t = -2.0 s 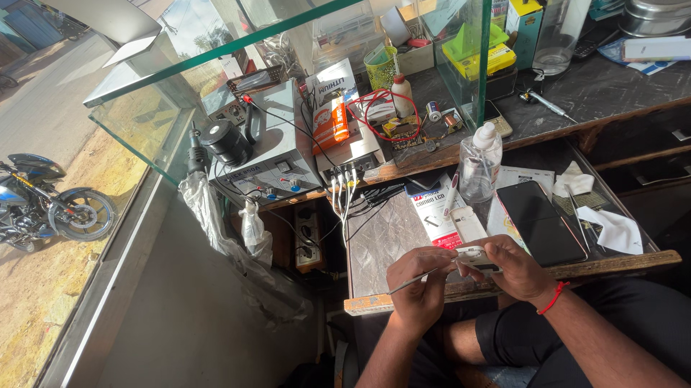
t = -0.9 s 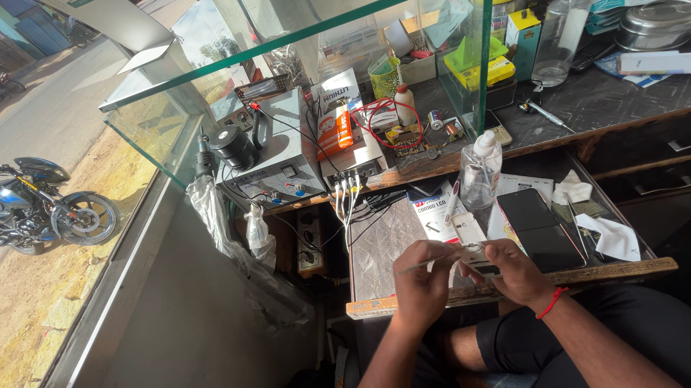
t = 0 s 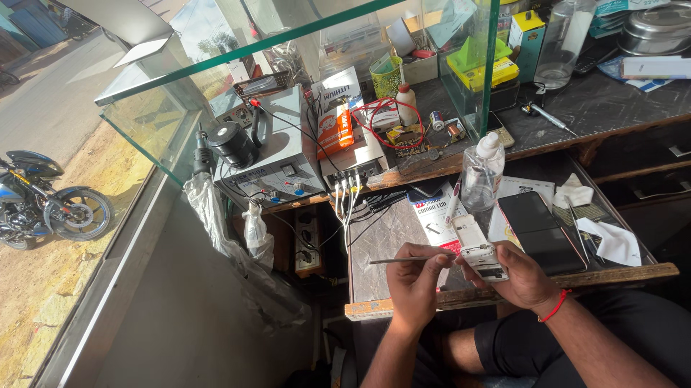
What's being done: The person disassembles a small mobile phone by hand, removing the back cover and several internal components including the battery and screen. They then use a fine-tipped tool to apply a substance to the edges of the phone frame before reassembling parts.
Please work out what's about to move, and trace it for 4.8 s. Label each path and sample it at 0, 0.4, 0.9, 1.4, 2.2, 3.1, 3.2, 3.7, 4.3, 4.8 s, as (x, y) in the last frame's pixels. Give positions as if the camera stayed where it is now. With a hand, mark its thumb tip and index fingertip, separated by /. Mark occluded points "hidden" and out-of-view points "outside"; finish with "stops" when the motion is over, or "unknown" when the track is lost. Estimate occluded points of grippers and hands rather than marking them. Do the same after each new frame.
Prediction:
thin metal tweezers: (410, 259) (411, 263) (423, 263) (423, 249) (426, 272) (426, 257) (422, 252) (422, 261) (435, 289) (430, 274)
left hand: (447, 256)/(444, 256) (443, 257)/(439, 256) (455, 249)/(450, 253) (453, 250)/(450, 252) (458, 259)/(456, 261) (460, 251)/(454, 256) (455, 250)/(451, 253) (454, 256)/(451, 259) (464, 267)/(459, 271) (462, 266)/(456, 267)
right hand: (504, 246)/(463, 258) (505, 239)/(463, 252) (506, 240)/(465, 256) (502, 233)/(471, 273) (511, 241)/(467, 253) (515, 236)/(464, 252) (516, 234)/(464, 258) (496, 243)/(465, 244) (503, 241)/(478, 230) (507, 242)/(473, 248)

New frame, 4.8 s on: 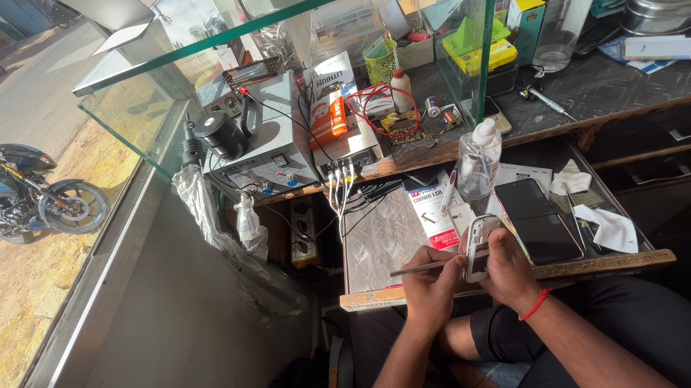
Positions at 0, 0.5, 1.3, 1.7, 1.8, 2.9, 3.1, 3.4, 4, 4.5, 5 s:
small white keypad phone body: (476, 248) (476, 234) (457, 227) (454, 229) (453, 230) (442, 230) (427, 224) (428, 227) (451, 240) stops
white phone front cover with keypad: (480, 248) (474, 242) (464, 233) (463, 235) (465, 237) (461, 242) (491, 209) (492, 220) (489, 211) stops
thin metal tweezers: (425, 266) (425, 281) (422, 255) (418, 254) (420, 252) (408, 247) (397, 248) (398, 249) (423, 260) (429, 266) (433, 269)
left hand: (458, 258)/(452, 259) (445, 247)/(448, 243) (446, 244)/(451, 241) (442, 241)/(447, 245) (445, 242)/(447, 246) (424, 230)/(432, 231) (411, 226)/(424, 222) (414, 229)/(426, 222) (438, 243)/(444, 231) (441, 244)/(444, 230) (444, 246)/(447, 231)
right hand: (504, 234)/(470, 240) (509, 212)/(476, 197) (466, 234)/(474, 201) (465, 239)/(469, 209) (466, 239)/(468, 211) (480, 233)/(476, 213) (504, 210)/(504, 197) (488, 230)/(489, 213) (458, 250)/(464, 213) (456, 248)/(464, 214) (457, 245)/(469, 216)

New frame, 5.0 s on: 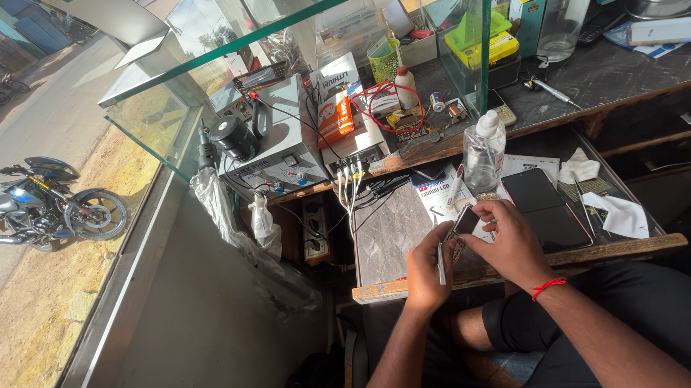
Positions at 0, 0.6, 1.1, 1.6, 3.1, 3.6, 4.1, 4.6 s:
small white keypad phone body: (461, 231) (460, 230) (455, 233) (465, 230) (477, 226) (477, 228) (455, 224) (475, 224)
thin metal tweezers: (441, 262) (439, 262) (443, 261) (457, 273) (461, 272) (463, 273) (423, 253) (407, 240)
left hand: (451, 239)/(452, 224) (449, 237)/(451, 224) (452, 238)/(452, 222) (461, 248)/(460, 228) (469, 262)/(468, 226) (467, 262)/(468, 227) (445, 241)/(452, 220) (420, 232)/(425, 220)
right hand: (463, 238)/(475, 209) (464, 240)/(471, 205) (465, 238)/(461, 208) (468, 242)/(465, 203) (478, 241)/(475, 195) (480, 239)/(475, 199) (476, 231)/(457, 225) (473, 226)/(464, 221)

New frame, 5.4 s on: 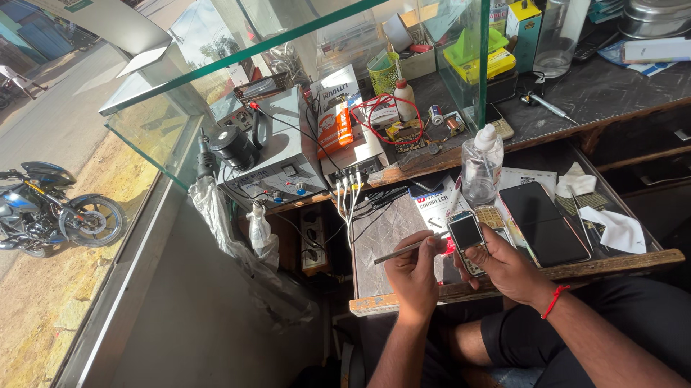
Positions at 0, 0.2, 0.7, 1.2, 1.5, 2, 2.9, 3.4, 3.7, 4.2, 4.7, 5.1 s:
small white keypad phone body: (470, 242) (470, 243) (469, 244) (469, 244) (467, 241) (459, 249) (463, 254) (464, 260) (465, 261) (463, 264) (455, 266) (446, 284)
thin metal tweezers: (408, 249) (423, 250) (410, 238) (410, 235) (401, 242) (407, 230) (407, 229) (401, 232) (402, 236) (416, 224) (396, 236) (389, 235)
left hand: (431, 240)/(434, 233) (442, 238)/(440, 232) (432, 231)/(438, 228) (428, 230)/(435, 226) (424, 234)/(429, 230) (432, 229)/(430, 225) (436, 236)/(436, 237) (424, 233)/(429, 241) (425, 234)/(428, 246) (436, 241)/(429, 249) (423, 244)/(427, 248) (404, 238)/(408, 241)
right hand: (468, 251)/(456, 232) (465, 252)/(456, 235) (467, 253)/(452, 241) (468, 251)/(451, 244) (470, 246)/(454, 240) (459, 257)/(452, 251) (462, 261)/(450, 256) (472, 264)/(446, 251) (469, 263)/(448, 256) (468, 263)/(450, 258) (460, 271)/(443, 251) (453, 287)/(436, 265)

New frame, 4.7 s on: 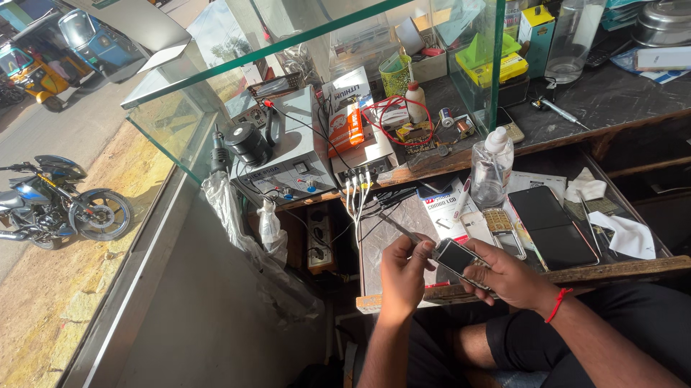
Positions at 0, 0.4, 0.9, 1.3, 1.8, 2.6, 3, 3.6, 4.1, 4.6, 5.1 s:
small white keypad phone body: (462, 264) (453, 281) (469, 258) (469, 260) (470, 259) (472, 255) (466, 256) (469, 254) (476, 256) (471, 252) (471, 252)
thin metal tweezers: (404, 232) (397, 230) (393, 252) (401, 252) (412, 233) (404, 249) (406, 256) (407, 254) (409, 249) (407, 261) (405, 251)
left hand: (431, 240)/(435, 245) (412, 233)/(416, 237) (419, 249)/(419, 248) (425, 247)/(426, 250) (435, 245)/(434, 249) (428, 245)/(429, 248) (428, 247)/(428, 249) (432, 245)/(431, 247) (428, 245)/(431, 245) (431, 249)/(431, 248) (431, 242)/(432, 242)
right hand: (467, 269)/(451, 249) (460, 284)/(443, 263) (472, 256)/(456, 251) (475, 254)/(456, 251) (481, 246)/(459, 248) (486, 243)/(464, 242) (479, 248)/(460, 240) (484, 246)/(465, 236) (490, 241)/(464, 253) (485, 244)/(466, 234) (486, 245)/(464, 237)

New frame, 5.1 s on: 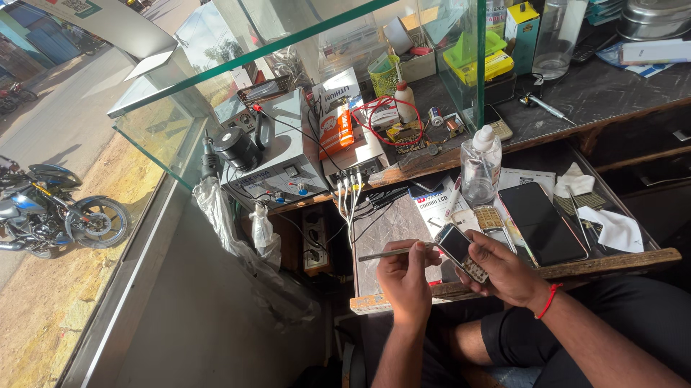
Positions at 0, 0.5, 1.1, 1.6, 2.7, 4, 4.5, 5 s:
thin metal tweezers: (395, 253) (398, 262) (401, 267) (403, 264) (394, 252) (440, 255) (441, 256) (444, 260)
left hand: (420, 244)/(421, 244) (423, 250)/(425, 249) (424, 251)/(424, 249) (425, 247)/(425, 248) (409, 245)/(414, 243) (466, 255)/(440, 228) (465, 259)/(442, 226) (460, 259)/(448, 230)
right hand: (474, 245)/(454, 238) (474, 243)/(452, 248) (464, 257)/(449, 241) (447, 275)/(449, 242) (450, 267)/(443, 240) (455, 262)/(465, 227) stops

